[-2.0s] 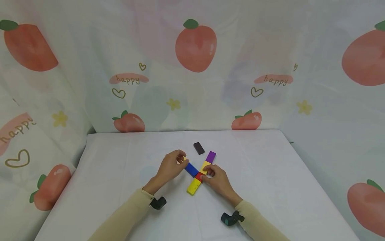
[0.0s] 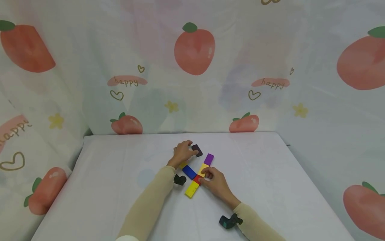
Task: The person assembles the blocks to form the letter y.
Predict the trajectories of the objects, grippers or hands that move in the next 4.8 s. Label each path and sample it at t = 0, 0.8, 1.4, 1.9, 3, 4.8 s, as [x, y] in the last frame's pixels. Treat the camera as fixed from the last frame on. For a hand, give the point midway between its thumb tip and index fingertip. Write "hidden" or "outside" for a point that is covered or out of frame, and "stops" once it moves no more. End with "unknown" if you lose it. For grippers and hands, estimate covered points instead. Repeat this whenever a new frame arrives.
dark brown rectangular block: [197, 151] [197, 150] [198, 151] [197, 149] [196, 150] [190, 155]
left hand: [202, 147] [203, 148] [205, 146] [204, 145] [204, 147] [198, 156]

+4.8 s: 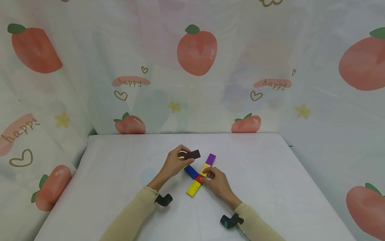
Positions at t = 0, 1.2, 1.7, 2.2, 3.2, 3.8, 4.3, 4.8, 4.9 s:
dark brown rectangular block: [192, 155] [186, 162] [185, 166] [183, 171] [180, 183] [180, 190] [179, 194] [181, 197] [181, 197]
left hand: [199, 155] [195, 161] [194, 167] [192, 171] [189, 184] [188, 190] [188, 195] [189, 199] [189, 199]

